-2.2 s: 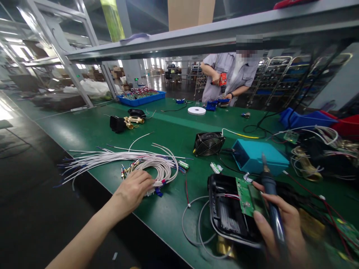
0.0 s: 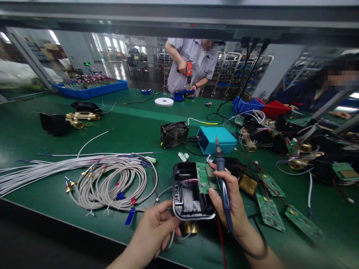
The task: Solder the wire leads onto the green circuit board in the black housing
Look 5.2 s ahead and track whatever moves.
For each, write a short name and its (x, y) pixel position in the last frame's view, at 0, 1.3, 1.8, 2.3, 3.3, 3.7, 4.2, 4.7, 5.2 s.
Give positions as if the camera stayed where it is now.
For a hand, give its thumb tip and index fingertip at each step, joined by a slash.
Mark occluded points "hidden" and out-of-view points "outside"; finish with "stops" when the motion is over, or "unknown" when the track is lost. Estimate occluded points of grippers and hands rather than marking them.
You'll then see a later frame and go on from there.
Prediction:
blue soldering iron: (223, 183) (223, 183) (223, 183) (223, 183) (225, 176) (227, 186) (222, 184) (235, 181) (286, 196)
coiled grey cable with blue tag: (122, 185) (121, 184) (122, 184) (122, 185) (124, 187) (125, 188) (125, 185) (130, 182) (131, 183)
right hand: (210, 188)/(213, 175) (210, 188)/(213, 174) (211, 195)/(214, 178) (211, 191)/(213, 175) (210, 191)/(216, 174) (214, 194)/(213, 192) (213, 195)/(211, 198) (224, 184)/(221, 175) (314, 194)/(284, 187)

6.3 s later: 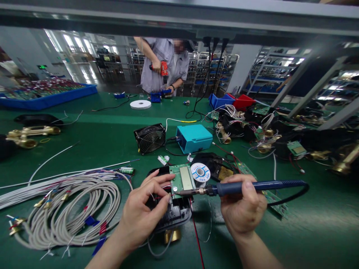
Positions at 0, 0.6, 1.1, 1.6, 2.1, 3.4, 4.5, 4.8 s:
blue soldering iron: (236, 188) (235, 188) (234, 176) (200, 180) (202, 181) (242, 189) (235, 188) (243, 185)
left hand: (167, 192)/(166, 201) (167, 191)/(167, 200) (167, 191)/(166, 200) (165, 194)/(165, 201) (153, 195)/(157, 203) (168, 193)/(167, 202) stops
right hand: (245, 178)/(230, 183) (244, 177)/(229, 182) (247, 177)/(235, 168) (185, 191)/(187, 173) (187, 188)/(189, 172) (259, 177)/(240, 182) (248, 177)/(231, 182) (260, 172)/(242, 177)

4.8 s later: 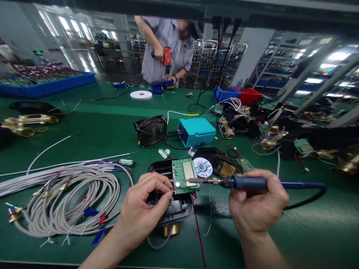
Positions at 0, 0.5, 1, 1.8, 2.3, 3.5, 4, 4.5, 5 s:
blue soldering iron: (251, 183) (202, 176) (202, 173) (287, 222) (256, 231) (268, 196) (249, 194) (246, 193) (237, 166)
coiled grey cable with blue tag: (89, 200) (85, 200) (83, 199) (95, 205) (94, 207) (82, 205) (84, 201) (84, 202) (79, 204)
right hand: (272, 171)/(249, 175) (185, 187)/(191, 169) (188, 187)/(191, 177) (310, 217)/(282, 215) (267, 217)/(250, 223) (299, 185)/(268, 191) (267, 179)/(245, 188) (262, 178)/(242, 186) (229, 168)/(230, 153)

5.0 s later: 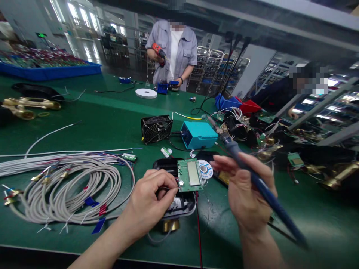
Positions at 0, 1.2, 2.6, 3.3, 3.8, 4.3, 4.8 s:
blue soldering iron: (247, 168) (205, 173) stops
coiled grey cable with red tag: (80, 194) (72, 195) (80, 204) (80, 202) (78, 201) (79, 202) (76, 204)
left hand: (173, 185)/(174, 194) (113, 204)/(115, 203) (158, 220)/(157, 209) (148, 226)/(156, 202) (149, 207)/(161, 205) (156, 190)/(154, 198) (164, 175)/(168, 181)
right hand: (239, 169)/(241, 156) (191, 178)/(193, 168) stops

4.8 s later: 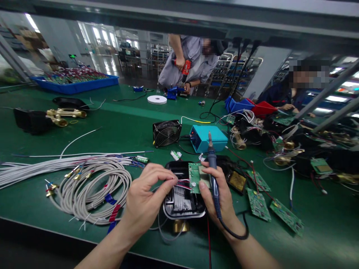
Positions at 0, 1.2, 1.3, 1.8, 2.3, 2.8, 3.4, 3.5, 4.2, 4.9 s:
blue soldering iron: (213, 173) (210, 181) (216, 177) (281, 188) (267, 199) (265, 199) (268, 199) (270, 199) (218, 178) (216, 177)
coiled grey cable with red tag: (101, 197) (107, 196) (108, 196) (112, 193) (114, 193) (114, 192) (114, 193) (113, 193) (106, 194) (108, 195)
left hand: (174, 177)/(177, 183) (185, 190)/(188, 196) (185, 189)/(188, 197) (185, 188)/(186, 196) (185, 188)/(186, 196) (185, 187)/(186, 196) (185, 187)/(187, 195) (184, 187)/(186, 195) (185, 188)/(186, 194) (187, 191)/(192, 198)
right hand: (201, 181)/(201, 171) (200, 190)/(198, 192) (206, 188)/(202, 185) (306, 190)/(281, 181) (280, 191)/(264, 192) (278, 191)/(260, 192) (284, 192)/(266, 194) (288, 193)/(269, 193) (202, 187)/(207, 171) (203, 191)/(203, 180)

